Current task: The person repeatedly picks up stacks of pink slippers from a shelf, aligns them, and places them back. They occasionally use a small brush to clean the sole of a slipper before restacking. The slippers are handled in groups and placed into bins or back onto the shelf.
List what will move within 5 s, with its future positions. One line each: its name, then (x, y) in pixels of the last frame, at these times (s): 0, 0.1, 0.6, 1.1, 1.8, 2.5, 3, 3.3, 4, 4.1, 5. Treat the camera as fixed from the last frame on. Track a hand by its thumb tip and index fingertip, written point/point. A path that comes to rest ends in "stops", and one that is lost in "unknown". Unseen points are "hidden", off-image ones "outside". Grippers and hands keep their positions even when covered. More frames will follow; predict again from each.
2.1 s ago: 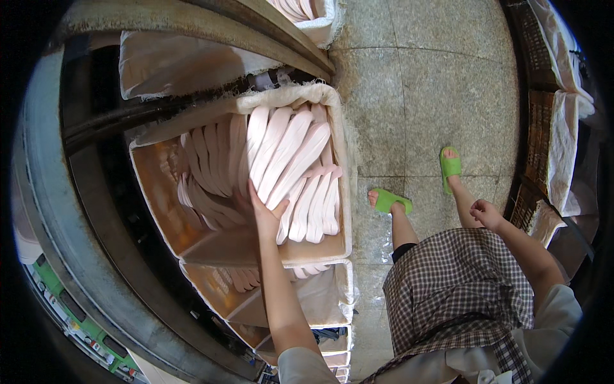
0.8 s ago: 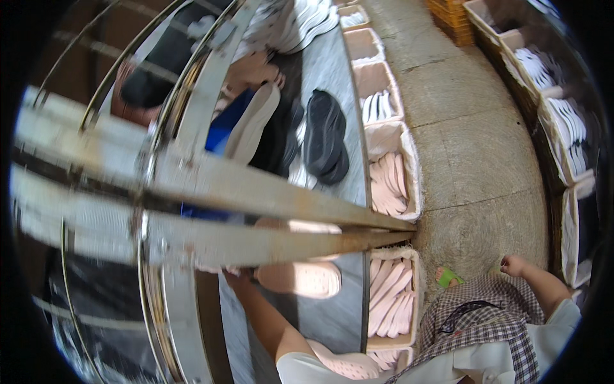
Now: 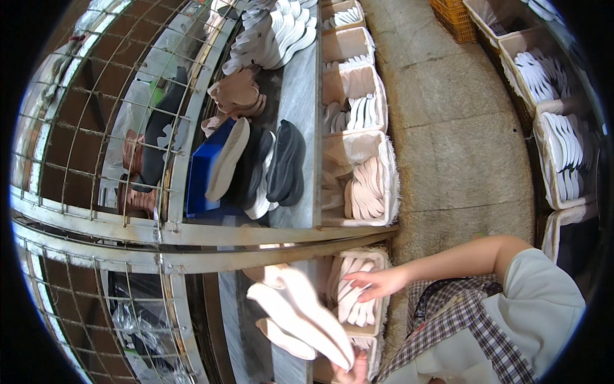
pair of pink slipper soles: (302, 315) (341, 299) (410, 265) (424, 259) (418, 255) (419, 251) (416, 250) (408, 247) (400, 257) (398, 257) (395, 281)
left hand: (337, 359)/(334, 339) (375, 350)/(363, 328) (394, 259)/(399, 253) (410, 257)/(422, 249) (396, 255)/(395, 241) (397, 255)/(384, 237) (396, 258)/(379, 240) (395, 266)/(373, 246) (398, 269)/(376, 249) (398, 267)/(376, 249) (399, 282)/(397, 261)
right hand: (359, 298)/(348, 275) (366, 294)/(353, 274) (423, 245)/(403, 258) (438, 232)/(423, 254) (438, 235)/(415, 237) (446, 230)/(413, 230) (443, 232)/(412, 230) (441, 248)/(413, 236) (445, 260)/(419, 242) (443, 260)/(417, 243) (452, 292)/(436, 272)

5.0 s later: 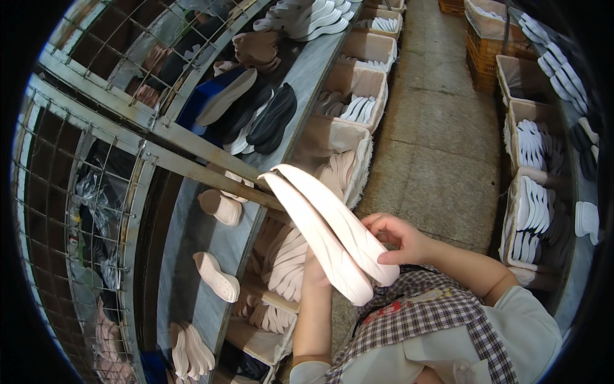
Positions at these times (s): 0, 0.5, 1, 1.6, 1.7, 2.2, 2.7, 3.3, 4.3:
pair of pink slipper soles: (331, 233) (330, 225) (336, 235) (352, 219) (347, 222) (309, 254) (262, 278) (206, 250) (206, 241)
left hand: (334, 235)/(339, 219) (308, 237)/(325, 225) (329, 230)/(346, 214) (294, 235)/(301, 208) (293, 239)/(296, 211) (277, 276)/(267, 249) (264, 296)/(248, 280) (228, 290)/(217, 289) (244, 254)/(228, 247)
right hand: (379, 261)/(369, 238) (393, 240)/(371, 203) (382, 253)/(365, 216) (380, 217)/(348, 215) (376, 218)/(345, 220) (339, 239)/(314, 249) (291, 268)/(276, 268) (219, 247)/(219, 238) (314, 238)/(309, 237)

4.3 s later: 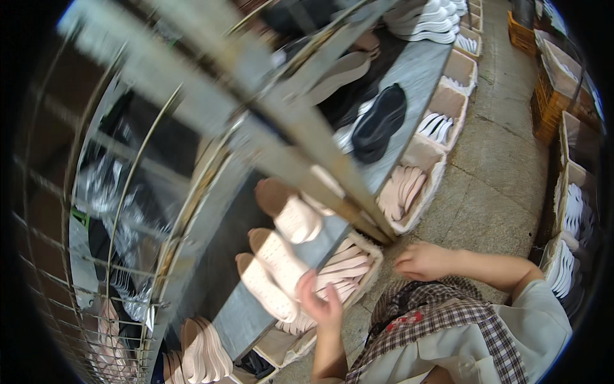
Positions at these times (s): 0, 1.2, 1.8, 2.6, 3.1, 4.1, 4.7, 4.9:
stack of four pink slipper soles: hidden (351, 25) (327, 35) (440, 64) (491, 70) (514, 78) (515, 89) (515, 90)
left hand: (328, 285)/(312, 276) (371, 36)/(355, 46) (335, 44)/(335, 47) (456, 105)/(448, 106) (475, 86)/(468, 91) (492, 76)/(490, 80) (497, 86)/(499, 93) (497, 87)/(499, 93)
right hand: (406, 275)/(400, 272) (516, 145)/(512, 140) (515, 145)/(511, 141) (464, 78)/(453, 89) (498, 73)/(484, 78) (517, 80)/(507, 93) (516, 98)/(507, 107) (516, 99)/(507, 108)

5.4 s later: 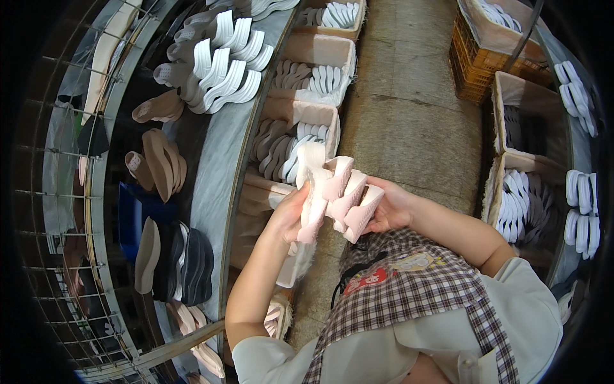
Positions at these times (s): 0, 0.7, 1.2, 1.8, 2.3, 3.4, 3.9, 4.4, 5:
stack of four pink slipper soles: (336, 195) (337, 190) (336, 190) (333, 189) (338, 185) (309, 174) (303, 173) stops
left hand: (307, 180)/(322, 184) (309, 181)/(321, 178) (307, 179)/(321, 176) (306, 178)/(317, 175) (310, 175)/(323, 170) (287, 166)/(313, 153) (280, 165)/(305, 151) (273, 171)/(297, 155) (273, 177)/(296, 161)
right hand: (363, 174)/(342, 196) (364, 173)/(343, 193) (363, 171)/(342, 193) (362, 167)/(341, 189) (364, 168)/(342, 189) (340, 168)/(349, 138) (340, 193)/(345, 132) (346, 203)/(353, 133) (351, 204)/(355, 135)

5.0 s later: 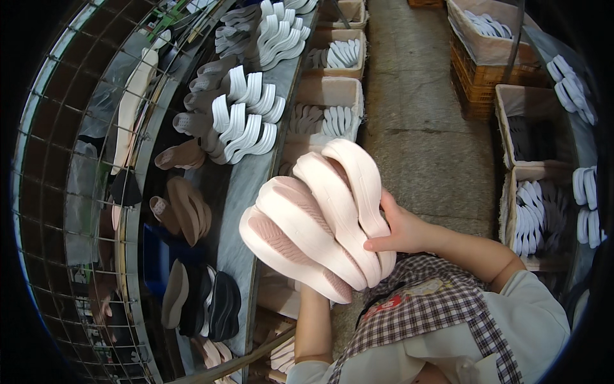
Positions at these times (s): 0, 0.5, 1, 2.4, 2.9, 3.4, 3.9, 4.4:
stack of four pink slipper soles: (321, 221) (319, 217) (352, 226) (332, 228) (324, 231) (322, 235) (326, 223) (324, 231)
left hand: (295, 226)/(315, 209) (300, 235)/(316, 219) (319, 234)/(335, 214) (296, 260)/(314, 235) (291, 265)/(310, 238) (292, 269)/(307, 241) (290, 255)/(302, 227) (280, 246)/(300, 219)
right hand: (366, 246)/(366, 183) (367, 240)/(365, 175) (379, 201)/(361, 193) (394, 210)/(372, 201) (391, 206)/(369, 201) (388, 216)/(357, 196) (388, 192)/(347, 179) (387, 208)/(349, 196)

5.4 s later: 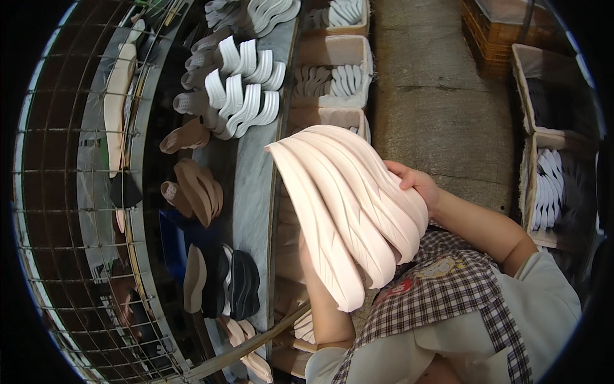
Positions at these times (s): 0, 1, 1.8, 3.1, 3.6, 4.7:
stack of four pink slipper soles: (351, 209) (350, 216) (249, 194) (236, 178) stops
stack of four pink slipper soles: (185, 136) (185, 136) (185, 136) (183, 141) (181, 187) (312, 191)
left hand: (302, 225)/(312, 194) (327, 219)/(312, 190) (235, 195)/(242, 183) (189, 138)/(198, 133) (179, 212)/(187, 201) (281, 211)/(292, 190)
right hand: (403, 188)/(365, 167) (404, 177)/(363, 161) (295, 162)/(287, 174) (373, 201)/(372, 203) (349, 207)/(349, 205) (356, 186)/(354, 156)

